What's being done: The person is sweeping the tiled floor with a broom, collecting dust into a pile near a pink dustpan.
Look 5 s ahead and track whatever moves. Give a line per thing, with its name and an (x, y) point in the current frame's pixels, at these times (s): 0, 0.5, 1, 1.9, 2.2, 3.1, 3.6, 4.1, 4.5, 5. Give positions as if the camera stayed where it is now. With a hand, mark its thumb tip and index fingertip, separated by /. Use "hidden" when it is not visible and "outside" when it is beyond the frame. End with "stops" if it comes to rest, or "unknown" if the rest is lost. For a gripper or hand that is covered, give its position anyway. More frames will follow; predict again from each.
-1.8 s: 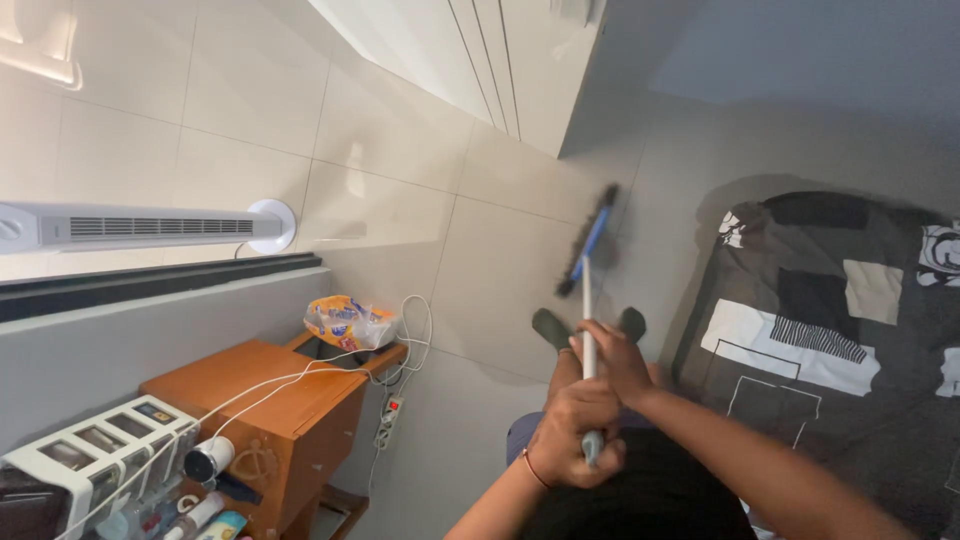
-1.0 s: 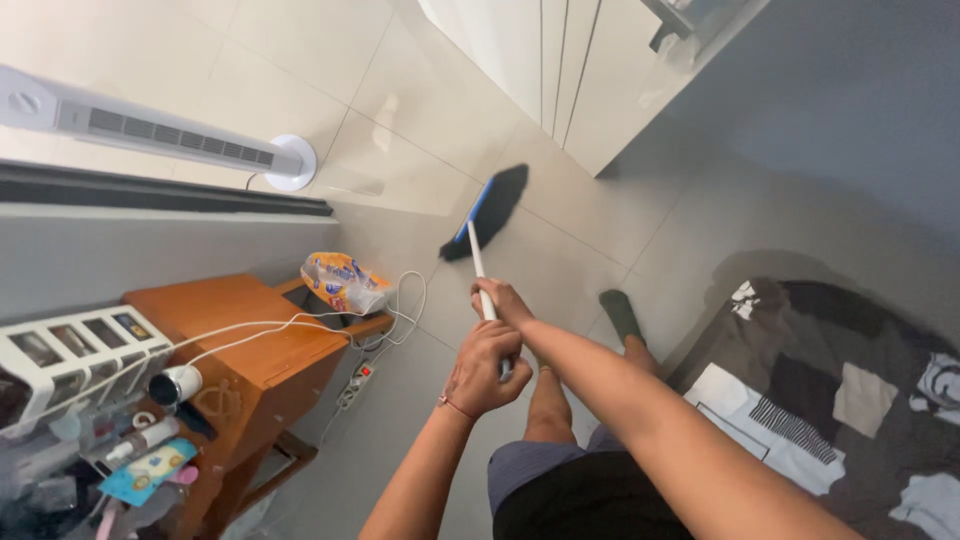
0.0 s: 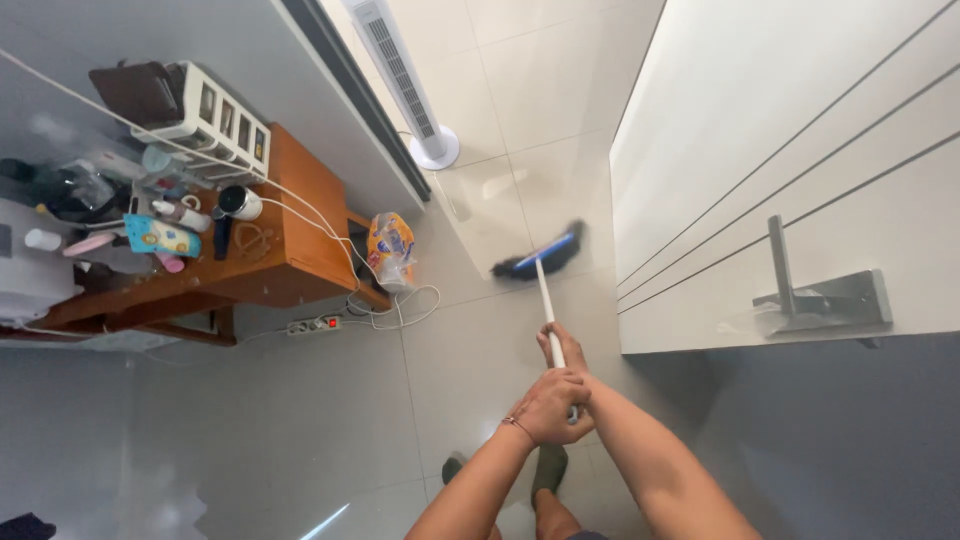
broom with blue head and white handle: (543, 288) (517, 369) (441, 367) outside (335, 426) outside outside outside outside outside
left hand: (589, 416)/(576, 412) (548, 474)/(539, 478) (546, 530)/(537, 529) outside (424, 442)/(427, 447) unknown
right hand: (543, 333)/(551, 329) (520, 400)/(529, 393) (477, 418)/(489, 416) outside (409, 424)/(404, 423) outside outside outside outside outside

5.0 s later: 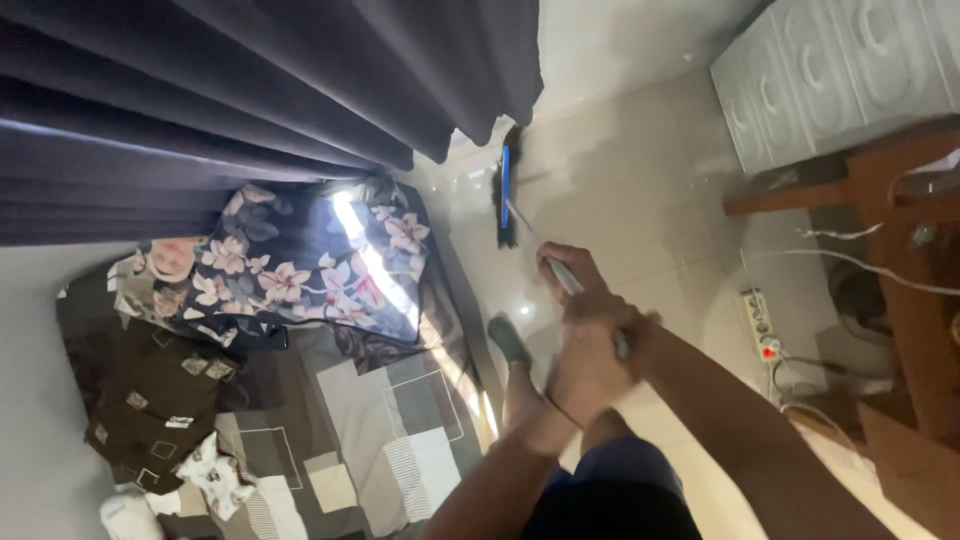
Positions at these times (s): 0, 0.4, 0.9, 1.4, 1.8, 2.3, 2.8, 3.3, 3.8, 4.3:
broom with blue head and white handle: (525, 228) (452, 194) (601, 172) (744, 144) (774, 148) (752, 247) (661, 315) (663, 348) (700, 351) (712, 353)
left hand: (652, 321)/(639, 326) (620, 284)/(598, 286) (731, 378)/(697, 371) (843, 361)/(813, 341) (841, 362)/(810, 341) outside/(775, 506) outside/(642, 516) outside outside outside
right hand: (541, 273)/(540, 271) (494, 243)/(496, 229) (626, 240)/(619, 239) (731, 215)/(722, 211) (752, 223)/(749, 218) (735, 325)/(723, 319) (651, 374)/(651, 367) (639, 437)/(638, 420) (666, 417)/(682, 383) (673, 394)/(669, 384)

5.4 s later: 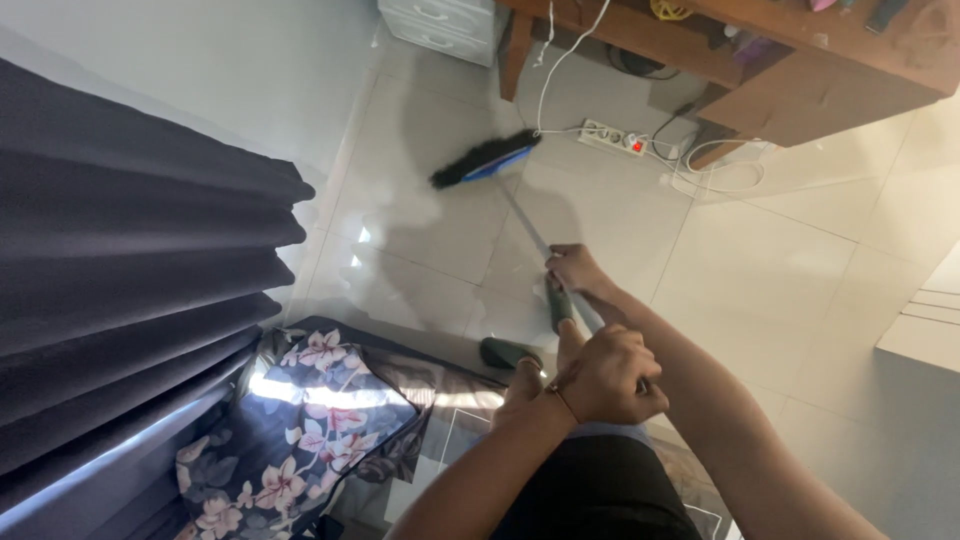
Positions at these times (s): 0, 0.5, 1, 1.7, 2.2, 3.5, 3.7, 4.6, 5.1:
broom with blue head and white handle: (522, 218) (622, 129) (624, 88) (585, 126) (587, 113) (559, 231) (579, 267) (665, 191) (689, 172)
left hand: (660, 396)/(644, 388) (716, 330)/(698, 333) (702, 264)/(684, 268) (672, 232)/(661, 246) (697, 252)/(685, 259) (690, 390)/(673, 400) (705, 450)/(684, 457) (755, 390)/(745, 395) (817, 354)/(797, 361)
right hand: (549, 265)/(545, 257) (633, 201)/(633, 183) (627, 145)/(620, 132) (612, 205)/(614, 202) (616, 166)/(617, 156) (586, 280)/(583, 286) (606, 314)/(604, 320) (660, 254)/(657, 244) (687, 233)/(684, 224)

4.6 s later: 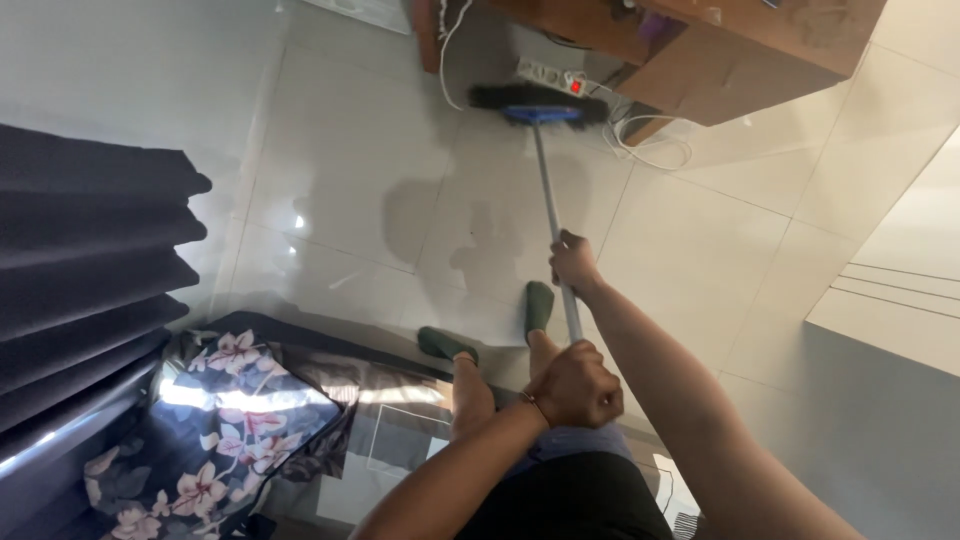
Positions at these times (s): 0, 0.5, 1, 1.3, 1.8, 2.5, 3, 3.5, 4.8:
broom with blue head and white handle: (545, 180) (575, 157) (581, 188) (619, 250) (520, 275) (314, 323) (564, 330) (522, 357) (818, 345)
left hand: (612, 398)/(602, 404) (682, 355)/(664, 363) (732, 455)/(711, 454) (802, 470)/(770, 474) outside/(717, 539) (443, 408)/(432, 390) (678, 510)/(665, 494) outside (952, 539)/(951, 514)
right hand: (556, 244)/(556, 232) (585, 220)/(586, 209) (598, 277)/(598, 258) (631, 308)/(633, 296) (582, 364)/(574, 339) (380, 349)/(372, 335) (614, 365)/(615, 376) (589, 456)/(581, 434) (824, 401)/(814, 381)

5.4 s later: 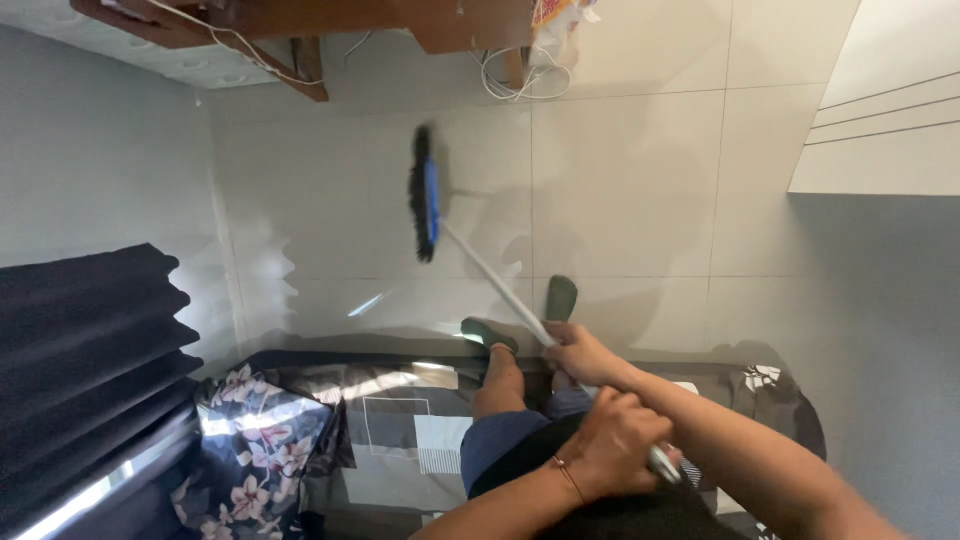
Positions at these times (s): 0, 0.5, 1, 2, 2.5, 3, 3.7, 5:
broom with blue head and white handle: (487, 273) (486, 218) (677, 197) (634, 111) (563, 253) (728, 73) (763, 184) (632, 158)
left hand: (674, 455)/(650, 446) (609, 317)/(598, 309) (770, 385)/(756, 374) (655, 302)/(652, 292) (655, 504)/(692, 468) (794, 264)/(787, 248) (921, 411)/(938, 379) (592, 153)/(590, 154)
right hand: (546, 348)/(537, 323) (522, 255)/(517, 253) (689, 264)/(684, 262) (642, 202)/(648, 188) (615, 349)/(616, 317) (709, 174)/(713, 158) (784, 277)/(771, 251) (577, 191)/(574, 183)

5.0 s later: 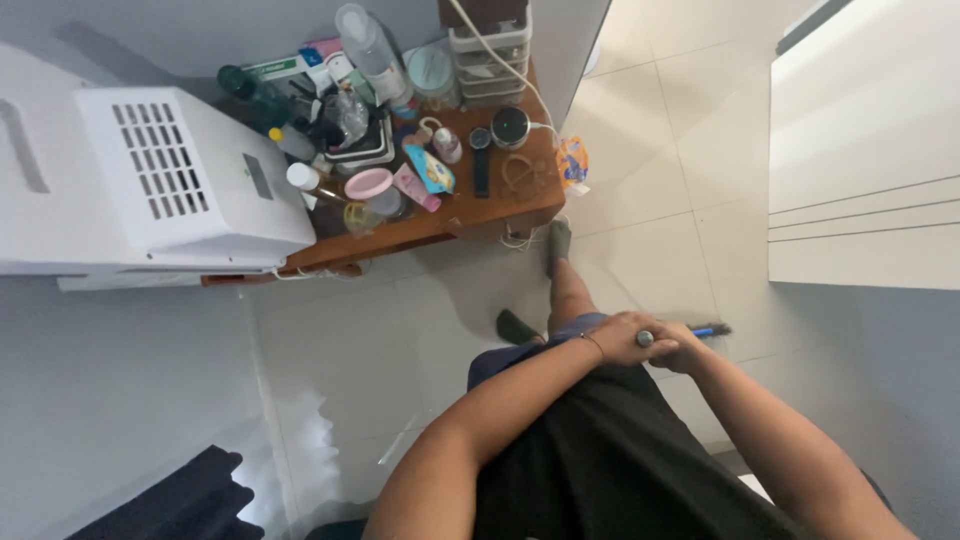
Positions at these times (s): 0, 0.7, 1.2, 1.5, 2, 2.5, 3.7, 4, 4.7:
broom with blue head and white handle: (690, 332) (644, 308) (619, 306) (600, 309) (586, 332) (591, 327) (727, 340) (756, 269) (722, 253)
left hand: (674, 348)/(665, 341) (628, 341)/(613, 338) (655, 382)/(629, 369) (695, 438)/(663, 423) (748, 446)/(715, 442) (719, 431)/(701, 419) (884, 478)/(855, 462) (825, 406)/(809, 395) (801, 381)/(784, 366)
right hand: (642, 350)/(636, 343) (603, 333)/(600, 332) (613, 359)/(612, 347) (622, 361)/(620, 362) (618, 378)/(613, 372) (611, 359)/(603, 358) (714, 375)/(706, 371) (699, 313)/(696, 310) (675, 298)/(674, 287)

